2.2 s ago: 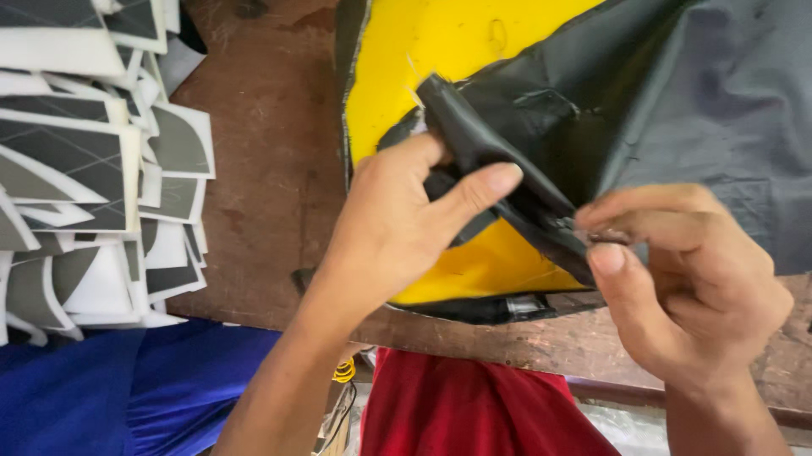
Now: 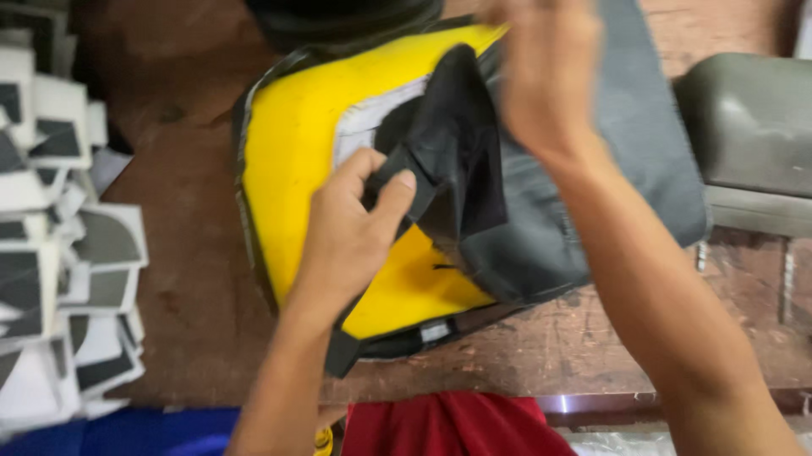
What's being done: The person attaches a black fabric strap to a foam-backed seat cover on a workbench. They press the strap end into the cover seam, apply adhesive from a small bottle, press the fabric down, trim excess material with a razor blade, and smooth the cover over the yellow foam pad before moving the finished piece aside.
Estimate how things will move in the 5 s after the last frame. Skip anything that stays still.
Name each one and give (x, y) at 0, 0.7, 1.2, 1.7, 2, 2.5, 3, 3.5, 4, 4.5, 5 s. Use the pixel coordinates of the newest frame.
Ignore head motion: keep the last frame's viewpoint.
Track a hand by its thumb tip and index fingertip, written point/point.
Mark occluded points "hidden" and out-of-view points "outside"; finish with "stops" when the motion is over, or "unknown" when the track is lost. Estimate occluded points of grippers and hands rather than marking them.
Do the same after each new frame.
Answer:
black and yellow seat cover with strap: (469, 177) (469, 189) (458, 154) (459, 123) (418, 98) (399, 115) (385, 130) (378, 128) (374, 132) stops
double-edge razor blade: hidden hidden hidden hidden (410, 133) (417, 147) (406, 169) (413, 155) (408, 171) stops
left hand: (411, 177)/(398, 187) (308, 318)/(298, 267) (321, 211)/(314, 208) (384, 87)/(349, 82) (366, 127)/(308, 74) (368, 188)/(373, 157) (363, 179)/(368, 160) (370, 159)/(360, 154) (362, 163)/(349, 160) (358, 160)/(349, 156) (357, 159)/(352, 157)
right hand: (505, 0)/outside (509, 52)/(509, 36) outside unknown

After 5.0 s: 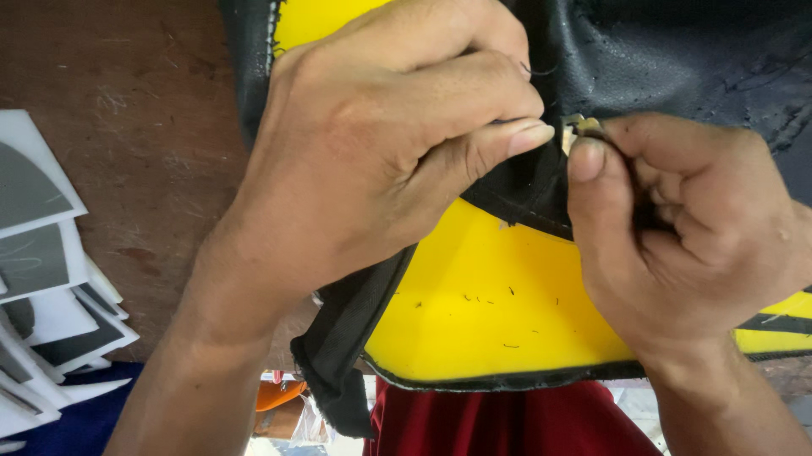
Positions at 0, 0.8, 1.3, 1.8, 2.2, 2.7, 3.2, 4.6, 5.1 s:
black and yellow seat cover with strap: (584, 70) (636, 78) (689, 81) (644, 95) (678, 81) (646, 108) (631, 102) (629, 111) (627, 117)
double-edge razor blade: (580, 132) (721, 126) (628, 121) (706, 108) (619, 124) (579, 140) stops
left hand: (516, 152)/(500, 138) (547, 132)/(531, 84) (479, 119)/(494, 105) (596, 124)/(518, 133) (563, 114)/(522, 134) (564, 123)/(520, 163) (563, 128)/(525, 166) (560, 140)/(526, 174) (561, 142)/(526, 175)
right hand: (599, 150)/(626, 151) (701, 155)/(687, 165) (636, 121)/(625, 158) (715, 86)/(673, 144) (618, 113)/(627, 147) (583, 149)/(596, 180) stops

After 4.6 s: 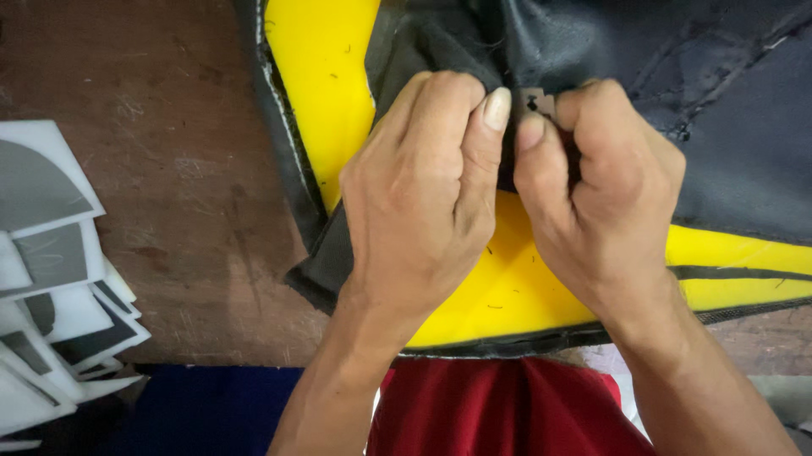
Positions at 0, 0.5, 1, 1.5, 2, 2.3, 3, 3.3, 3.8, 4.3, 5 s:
black and yellow seat cover with strap: (552, 63) (551, 68) (567, 60) outside outside outside outside hidden hidden hidden hidden
double-edge razor blade: (535, 105) (533, 108) (527, 110) (676, 67) outside outside outside outside hidden hidden hidden
left hand: (500, 94)/(477, 128) (500, 94)/(477, 129) (493, 100)/(469, 135) (566, 69)/(538, 87) outside outside outside unknown
right hand: (541, 116)/(556, 138) (537, 116)/(552, 141) (537, 122)/(550, 143) (687, 73)/(656, 111) outside outside outside outside unknown

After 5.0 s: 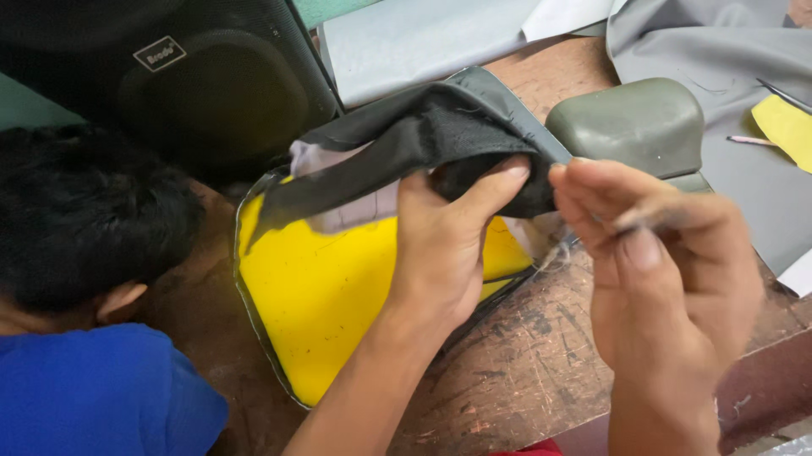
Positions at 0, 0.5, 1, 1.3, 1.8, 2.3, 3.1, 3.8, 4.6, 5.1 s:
black and yellow seat cover with strap: (444, 146) (431, 214) (416, 201) (419, 176) (441, 186) (512, 167) (479, 176) (475, 185) (476, 169) (455, 178)
double-edge razor blade: (647, 218) (611, 249) (587, 258) (560, 262) (524, 248) (601, 183) (563, 179) (520, 195) (516, 210) hidden
left hand: (517, 170)/(498, 135) (491, 252)/(473, 204) (353, 225)/(328, 195) (361, 180)/(345, 158) (420, 167)/(401, 139) (527, 83)/(512, 27) (511, 233)/(487, 188) (467, 221)/(486, 205) (463, 217)/(473, 209) (462, 224)/(473, 212)
right hand: (646, 230)/(635, 216) (613, 266)/(613, 265) (584, 273)/(584, 269) (559, 270)/(558, 266) (525, 255)/(514, 238) (597, 193)/(595, 176) (556, 185)/(555, 183) (526, 198)/(525, 207) (522, 213)/(525, 213) (532, 235)/(536, 227)

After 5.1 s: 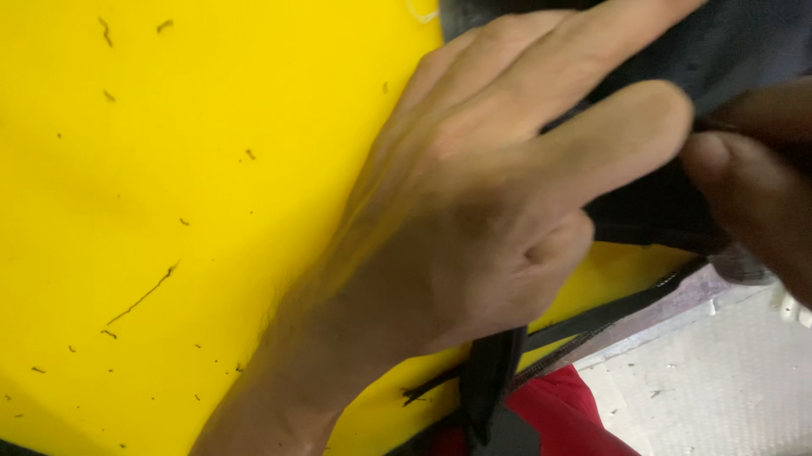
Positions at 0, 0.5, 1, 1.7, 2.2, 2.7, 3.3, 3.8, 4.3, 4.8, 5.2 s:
black and yellow seat cover with strap: (507, 6) (391, 61) (392, 64) (396, 59) (407, 49) outside (384, 99) (359, 95) (354, 83) (408, 55) (424, 45)
double-edge razor blade: hidden hidden hidden hidden hidden outside (622, 389) (414, 337) (445, 336) (403, 357) (406, 315)
left hand: (526, 192)/(589, 184) (533, 203)/(600, 193) (524, 210)/(596, 199) (511, 216)/(578, 199) (503, 211)/(572, 192) (518, 191)/(572, 173) outside (248, 428)/(257, 423) (354, 313)/(311, 308) (368, 288)/(336, 278) (355, 301)/(344, 290)
right hand: (679, 167)/(683, 131) (681, 173)/(680, 138) (675, 178)/(672, 145) (682, 182)/(678, 150) (675, 168)/(667, 140) outside/(745, 197) (608, 405)/(583, 374) (420, 354)/(416, 336) (430, 348)/(432, 339) (405, 371)/(416, 353) (416, 333)/(424, 340)

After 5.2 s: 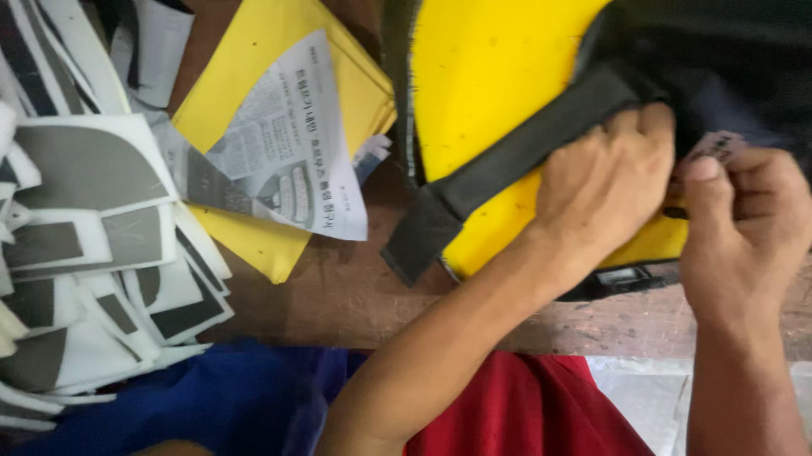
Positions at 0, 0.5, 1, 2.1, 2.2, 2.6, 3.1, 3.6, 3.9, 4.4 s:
double-edge razor blade: (713, 152) (749, 144) (738, 137) (763, 134) (761, 136) (746, 147) (684, 137) (692, 135) (699, 132) (688, 136)
stack of yellow sheets and newspaper pattern: (279, 146) (279, 146) (261, 117) hidden hidden outside (535, 17) outside outside hidden
left hand: (653, 141)/(642, 133) (368, 148)/(334, 108) (316, 183)/(295, 131) unknown
right hand: (707, 171)/(706, 179) (746, 171)/(719, 175) (729, 158)/(716, 162) (755, 163)/(744, 165) (752, 165)/(744, 167) (739, 167)/(731, 178) (679, 157)/(679, 154) (664, 162)/(657, 161) (693, 152)/(696, 146) (685, 156)/(683, 156)

